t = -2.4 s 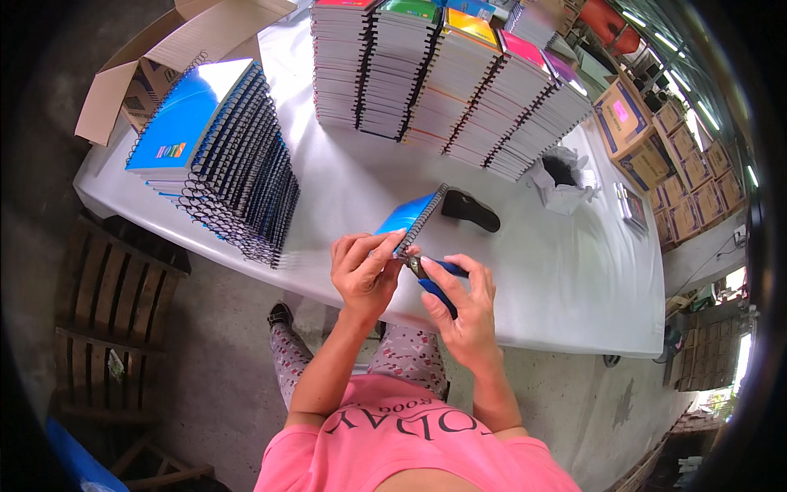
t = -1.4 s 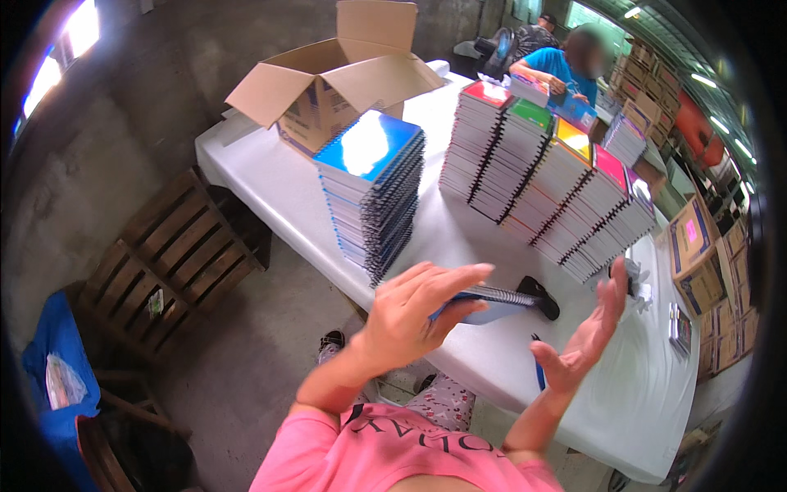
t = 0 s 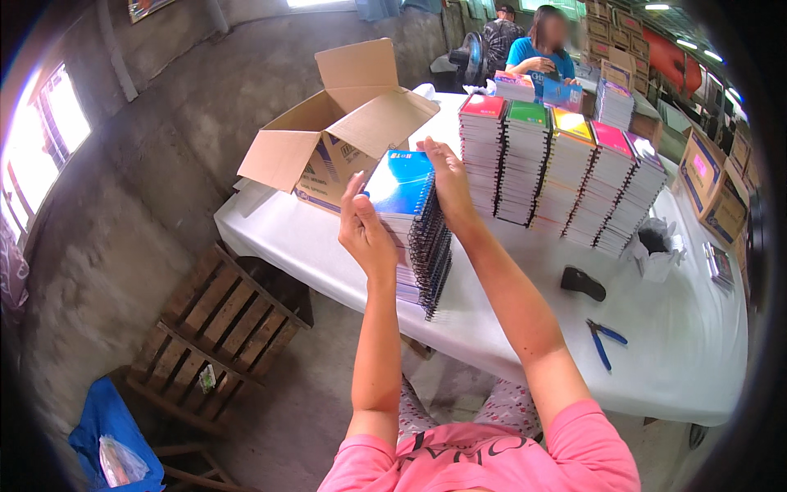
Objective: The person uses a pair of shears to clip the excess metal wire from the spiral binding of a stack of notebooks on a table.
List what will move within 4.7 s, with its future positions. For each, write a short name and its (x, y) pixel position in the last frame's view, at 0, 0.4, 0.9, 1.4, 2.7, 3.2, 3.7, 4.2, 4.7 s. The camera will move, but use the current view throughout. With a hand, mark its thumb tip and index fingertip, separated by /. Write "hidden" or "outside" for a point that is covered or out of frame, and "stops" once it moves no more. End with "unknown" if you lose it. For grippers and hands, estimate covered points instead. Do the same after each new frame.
blue-handled wire shears: (599, 336) (599, 336) (599, 336) (599, 336) (599, 336) (598, 335) (451, 353) (439, 346) (449, 345)
stack of blue spiral notebooks: (412, 240) (412, 240) (403, 233) (409, 245) (434, 258) (429, 278) stops
left hand: (359, 192)/(363, 179) (354, 193)/(367, 183) (396, 306)/(375, 280) (401, 307)/(396, 289) (410, 293)/(406, 284) (405, 339)/(398, 319) (416, 330)/(415, 327) stops
right hand: (430, 140)/(415, 153) (433, 147)/(419, 155) (453, 271)/(445, 243) (454, 281)/(454, 269) (431, 324)/(482, 262) (591, 347)/(611, 318) (460, 364)/(458, 337) (449, 359)/(448, 338) (461, 354)/(458, 335)

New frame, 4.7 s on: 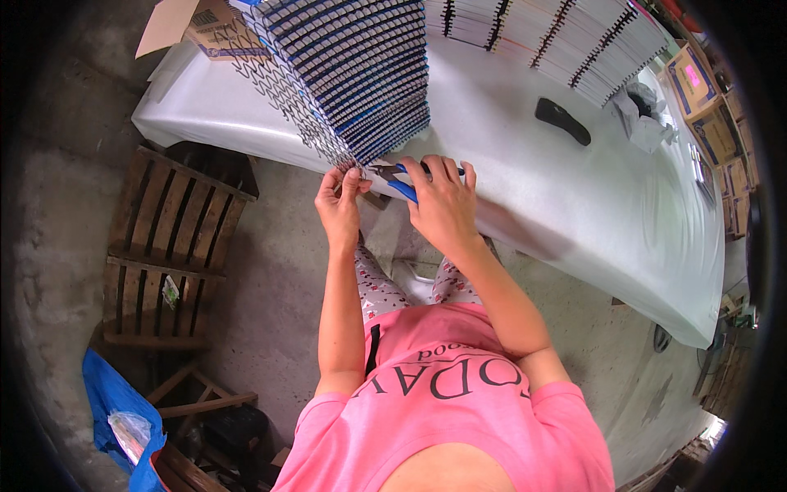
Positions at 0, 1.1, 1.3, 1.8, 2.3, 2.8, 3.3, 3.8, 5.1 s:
blue-handled wire shears: (396, 178) (393, 178) (387, 177) (389, 175) (384, 172) (385, 174) (380, 171) stops
bunch of black wire clippings: hidden hidden hidden (333, 204) (341, 193) (331, 181) (331, 182) (331, 182) (323, 179)
left hand: (352, 169)/(355, 168) (350, 174)/(350, 167) (350, 175)/(349, 167) (336, 190)/(338, 184) (317, 171)/(336, 164) (335, 161)/(339, 163) (337, 163)/(340, 166) (337, 163)/(340, 169) (329, 156)/(331, 154)
right hand: (415, 194)/(409, 168) (407, 193)/(402, 164) (401, 191)/(398, 163) (404, 193)/(398, 165) (397, 188)/(394, 157) (400, 191)/(396, 162) (385, 193)/(386, 166) (396, 187)/(393, 156) (400, 189)/(394, 161)

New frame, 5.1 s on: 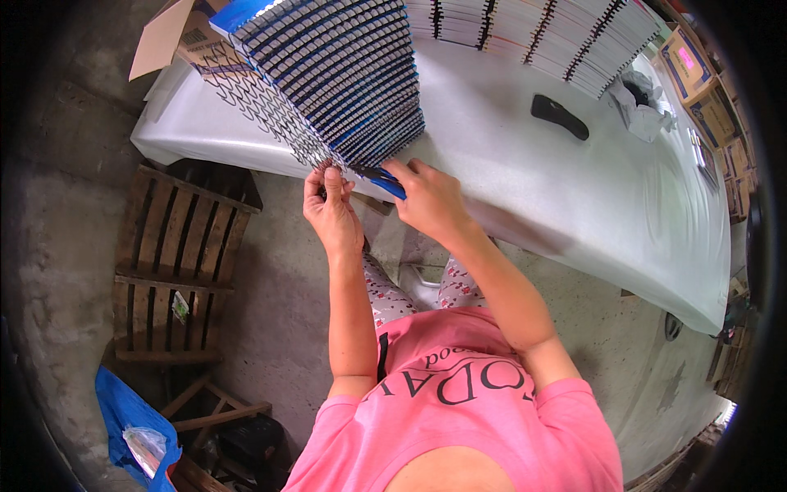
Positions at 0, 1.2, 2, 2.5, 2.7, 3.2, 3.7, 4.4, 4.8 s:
blue-handled wire shears: (380, 178) (379, 165) (378, 165) (371, 168) (373, 168) (379, 160) (373, 163) (365, 159) (379, 156)
bunch of black wire clippings: (322, 192) (329, 197) (318, 190) (321, 192) (327, 196) (329, 189) (310, 182) (306, 185) (318, 185)
left hand: (326, 169)/(329, 167) (310, 176)/(318, 164) (330, 164)/(323, 156) (329, 168)/(324, 159) (332, 171)/(328, 163) (299, 175)/(318, 157) (314, 157)/(313, 151) (315, 161)/(312, 151) (297, 166)/(301, 157)
right hand: (400, 197)/(392, 169) (399, 181)/(387, 145) (395, 181)/(386, 146) (388, 181)/(380, 154) (392, 178)/(380, 154) (394, 176)/(385, 140) (391, 177)/(378, 147) (385, 173)/(372, 140) (389, 174)/(383, 138)

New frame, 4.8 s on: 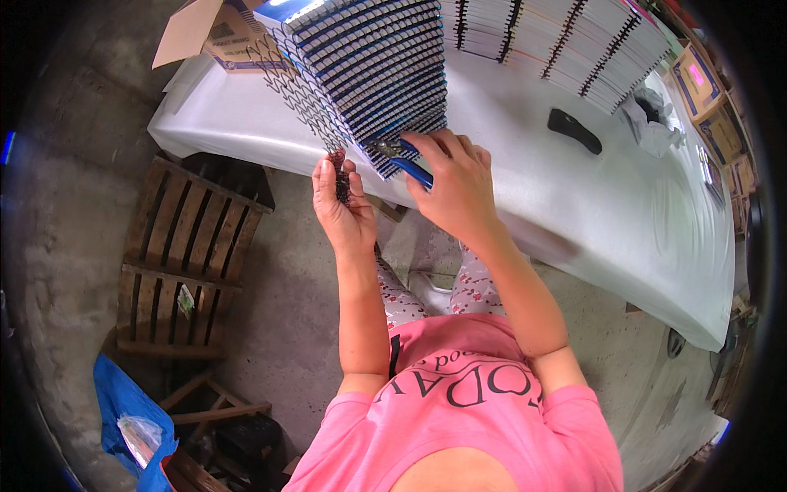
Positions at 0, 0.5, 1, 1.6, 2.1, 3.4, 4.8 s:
blue-handled wire shears: (403, 159) (398, 153) (389, 154) (401, 149) (389, 151) (388, 144) (398, 138)
bunch of black wire clippings: (342, 183) (336, 189) (350, 180) (344, 188) (344, 185) (341, 179) (309, 171)
left hand: (322, 164)/(327, 155) (323, 164)/(328, 146) (333, 148)/(341, 140) (334, 157)/(329, 139) (333, 146)/(336, 135) (333, 141)/(333, 130) (327, 140)/(314, 123)
right hand: (412, 176)/(409, 141) (409, 173)/(406, 135) (402, 172)/(403, 143) (412, 168)/(411, 133) (407, 169)/(400, 136) (407, 166)/(399, 133) (411, 160)/(403, 118)

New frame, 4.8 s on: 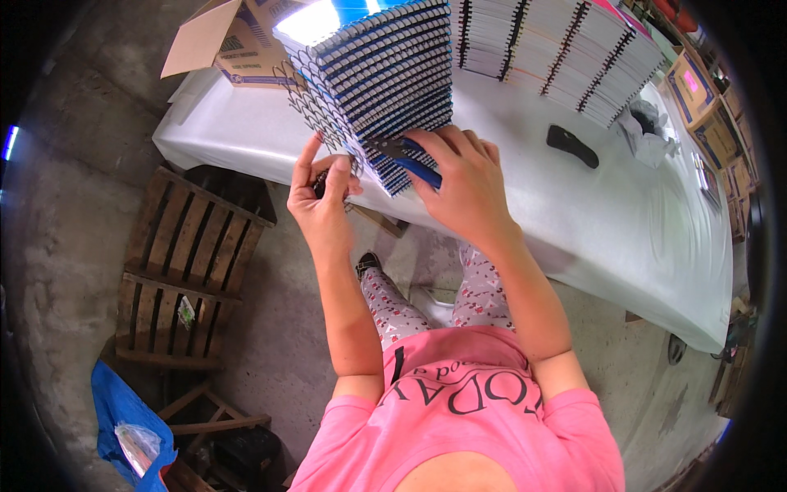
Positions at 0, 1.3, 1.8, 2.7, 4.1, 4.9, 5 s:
blue-handled wire shears: (407, 156) (424, 148) (633, 231) (650, 230) (393, 141) (388, 135) (388, 134)
bunch of black wire clippings: (321, 186) (332, 188) (619, 146) hidden hidden hidden hidden
left hand: (339, 157)/(326, 139) (325, 179)/(322, 163) (624, 128)/(625, 131) (506, 273)/(501, 265) (327, 124)/(326, 115) (327, 128)/(325, 119) (324, 130)/(323, 120)
right hand: (419, 177)/(412, 137) (436, 173)/(435, 130) (624, 239)/(638, 226) (638, 229)/(648, 218) (402, 162)/(407, 134) (399, 150)/(401, 116) (399, 152)/(400, 122)

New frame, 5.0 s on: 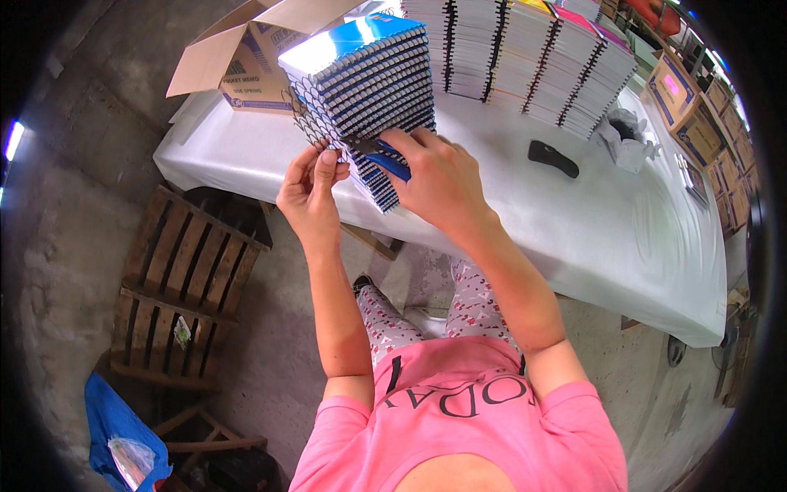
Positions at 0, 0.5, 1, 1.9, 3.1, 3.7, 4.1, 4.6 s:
blue-handled wire shears: (380, 154) (389, 142) (380, 145) (376, 141) (377, 130) (381, 122) (376, 126) (377, 128)
bunch of black wire clippings: hidden (321, 193) (317, 177) (309, 144) stops
left hand: (324, 150)/(323, 142) (297, 173)/(308, 162) (323, 122)/(328, 135) (322, 130)/(320, 137) (315, 112)/(320, 129) (314, 115)/(318, 124) (315, 118)/(318, 128) (321, 119)/(312, 124)
right hand: (390, 170)/(391, 142) (401, 161)/(400, 121) (394, 161)/(391, 131) (391, 157)/(388, 125) (395, 148)/(389, 112) (403, 141)/(396, 99) (386, 146)/(388, 115) (373, 148)/(382, 122)

